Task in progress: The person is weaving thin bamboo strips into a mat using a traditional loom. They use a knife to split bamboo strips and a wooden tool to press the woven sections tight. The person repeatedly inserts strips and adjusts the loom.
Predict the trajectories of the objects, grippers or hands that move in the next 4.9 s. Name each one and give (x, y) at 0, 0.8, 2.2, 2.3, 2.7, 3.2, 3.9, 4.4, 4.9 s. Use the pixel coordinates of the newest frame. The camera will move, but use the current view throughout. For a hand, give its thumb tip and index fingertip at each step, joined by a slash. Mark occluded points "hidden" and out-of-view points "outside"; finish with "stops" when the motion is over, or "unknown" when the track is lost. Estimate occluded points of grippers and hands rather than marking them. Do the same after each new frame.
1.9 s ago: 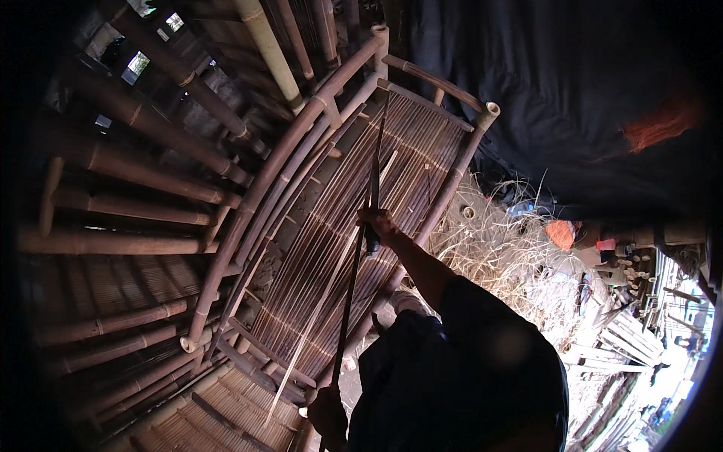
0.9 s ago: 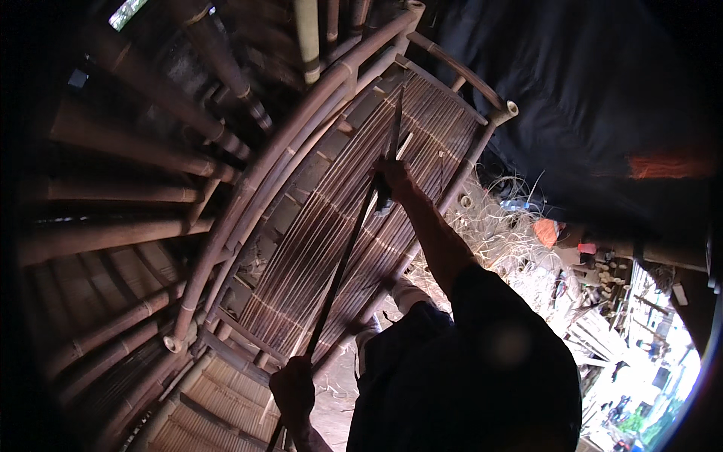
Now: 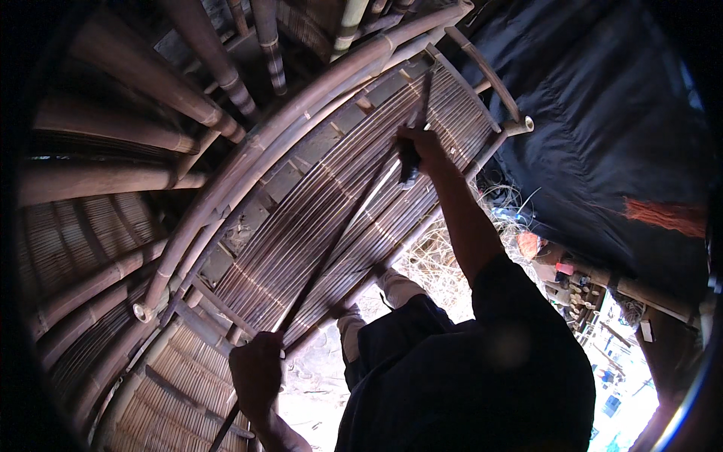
large knife with dark handle: (416, 127) (444, 279) (423, 297) (422, 301) (408, 293) (475, 298) (544, 314) (423, 404) (536, 298)
long thin bamboo strip: (334, 240) (256, 231) hidden hidden hidden hidden hidden hidden hidden
long thin bamboo strip: (350, 224) (350, 224) (350, 224) (350, 224) (368, 338) (418, 397) (501, 342) (424, 391) (466, 419)
left hand: (276, 333)/(274, 346) (248, 234)/(248, 249) (302, 274)/(291, 268) (323, 284)/(316, 280) (344, 319)/(342, 317) (380, 379)/(374, 374) (468, 355)/(463, 352) (436, 402)/(424, 384) (428, 435)/(427, 423)
right hand: (396, 126)/(396, 134) (441, 291)/(448, 298) (421, 311)/(430, 315) (418, 316)/(425, 317) (412, 300)/(414, 301) (463, 300)/(457, 300) (538, 324)/(522, 317) (439, 408)/(441, 382) (512, 317)/(511, 315)

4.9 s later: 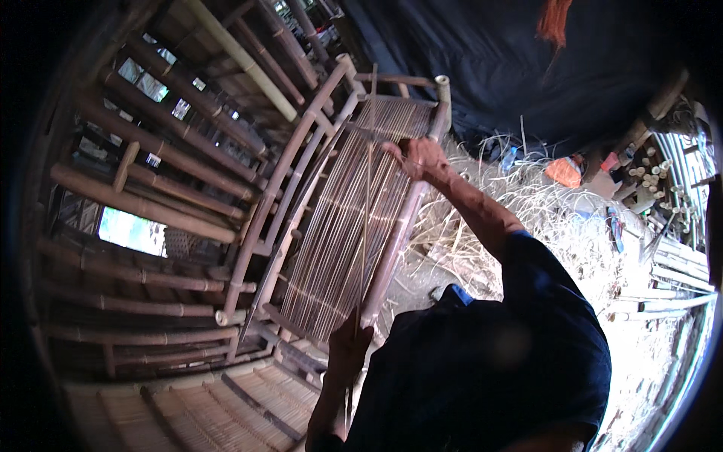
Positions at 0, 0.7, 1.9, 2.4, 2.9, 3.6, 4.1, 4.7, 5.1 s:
large knife with dark handle: (387, 144) (391, 147) (446, 184) (474, 159) (498, 165) (508, 124) (469, 217) (545, 122) (481, 219)
long thin bamboo strip: (364, 266) (368, 262) (402, 277) (435, 267) (426, 248) (448, 250) (427, 255) (451, 258) (326, 274)
left hand: (369, 325)/(356, 302) (363, 361)/(357, 340) (417, 317)/(397, 281) (444, 345)/(430, 309) (424, 297)/(424, 305) (438, 316)/(436, 301) (441, 282)/(433, 271) (415, 347)/(405, 336) (405, 262)/(394, 246)
right hand: (378, 168)/(404, 176) (397, 142)/(418, 150) (446, 195)/(457, 209) (489, 160)/(491, 166) (503, 163)/(505, 168) (513, 136)/(527, 147) (475, 215)/(482, 225) (543, 130)/(554, 143) (474, 231)/(474, 238)

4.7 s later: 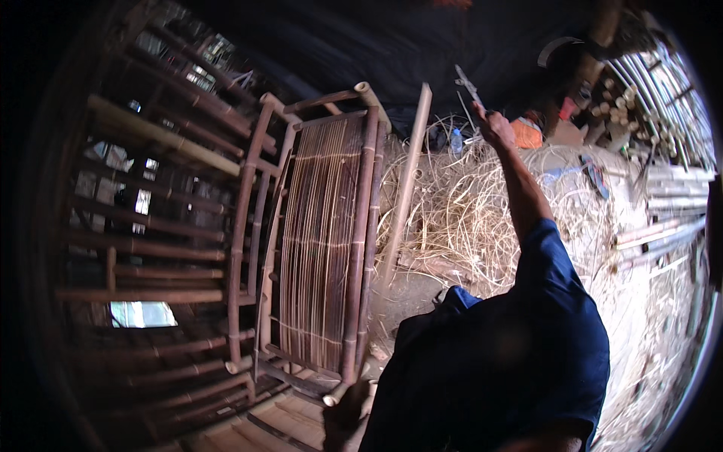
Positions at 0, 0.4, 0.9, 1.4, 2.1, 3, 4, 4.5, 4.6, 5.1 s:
large knife with dark handle: (476, 99) (412, 233) (384, 203) (354, 285) (391, 180) (387, 204) (415, 161) (450, 220) (435, 249) (456, 142)
long thin bamboo strip: (384, 282) (242, 336) (365, 276) (352, 262) (372, 279) (382, 241) (380, 284) (397, 281) (408, 271) (413, 253)
left hand: (354, 374)/(346, 364) (293, 322)/(286, 307) (378, 317)/(353, 295) (370, 283)/(362, 266) (382, 337)/(374, 314) (379, 259)/(383, 246) (376, 343)/(380, 330) (395, 300)/(401, 299) (403, 287)/(408, 290) (371, 366)/(377, 363)
right hand: (474, 111)/(493, 120) (404, 249)/(409, 254) (369, 222)/(379, 234) (373, 280)/(386, 260) (394, 201)/(419, 201) (376, 213)/(388, 223) (408, 167)/(434, 174) (440, 235)/(441, 242) (423, 257)/(426, 268) (442, 149)/(445, 163)

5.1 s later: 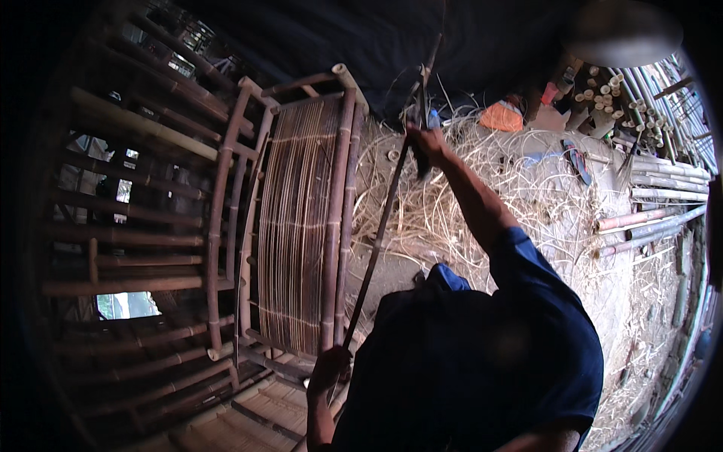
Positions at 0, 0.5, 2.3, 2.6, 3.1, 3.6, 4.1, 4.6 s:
large knife with dark handle: (423, 122) (360, 256) (386, 117) (376, 133) (464, 116) (415, 177) (409, 106) (349, 244)
long thin bamboo strip: (381, 232) (359, 240) (355, 241) (352, 251) (368, 263) (387, 244) (383, 217) (354, 231)
left hand: (345, 348)/(351, 345) (373, 260)/(371, 254) (349, 277)/(352, 265) (351, 309)/(349, 294) (356, 330)/(353, 315) (354, 283)/(366, 292) (364, 337)/(375, 339) (364, 246)/(360, 244)
right hand: (408, 129)/(412, 143) (377, 259)/(392, 246) (382, 147)/(400, 145) (377, 144)/(398, 149) (452, 111)/(459, 124) (401, 188)/(404, 201) (395, 109)/(398, 119) (376, 234)/(382, 234)

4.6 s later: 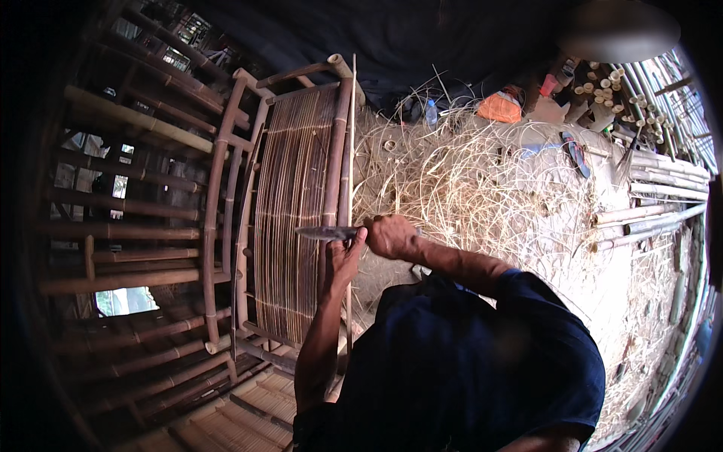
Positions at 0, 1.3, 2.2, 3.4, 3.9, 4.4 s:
large knife with dark handle: (345, 234) (358, 170) (337, 200) (382, 165) (445, 89) (352, 225)
long thin bamboo strip: (350, 220) (348, 224) (327, 207) (345, 268) (351, 288) (165, 313)
left hand: (360, 235)/(356, 233) (357, 256)/(347, 233) (329, 228)/(328, 216) (334, 317)/(333, 304) (334, 378)/(331, 367) (195, 318)/(188, 315)
right hand: (372, 224)/(378, 223) (373, 178)/(377, 181) (339, 207)/(346, 206) (393, 167)/(403, 172) (451, 93)/(456, 98) (361, 234)/(368, 232)

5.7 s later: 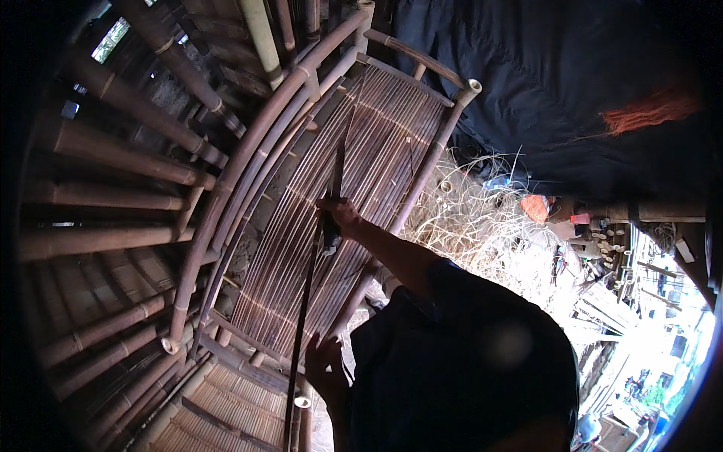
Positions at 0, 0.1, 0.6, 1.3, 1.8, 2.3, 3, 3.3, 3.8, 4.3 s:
large knife with dark handle: (336, 192) (335, 179) (333, 151) (352, 183) (348, 210) (329, 197) stops
long thin bamboo strip: (311, 266) (309, 251) (303, 215) (270, 202) (294, 208) (294, 208) (320, 140) (314, 143) (276, 204) (259, 238)
left hand: (329, 346)/(320, 338) (318, 344)/(300, 337) (280, 291)/(277, 293) (245, 253)/(238, 256) (268, 213)/(249, 208) (240, 123)/(232, 136) (236, 139)/(234, 135) (241, 138)/(236, 135) (293, 122)/(277, 118) (239, 303)/(226, 311)
right hand: (318, 202)/(317, 206) (319, 184)/(319, 188) (320, 149)/(320, 152) (339, 181)/(345, 192) (356, 225)/(362, 200) (365, 114)/(370, 102) (357, 88)/(360, 80) (338, 117)/(335, 109) (286, 224)/(275, 216) (275, 214)/(274, 205)

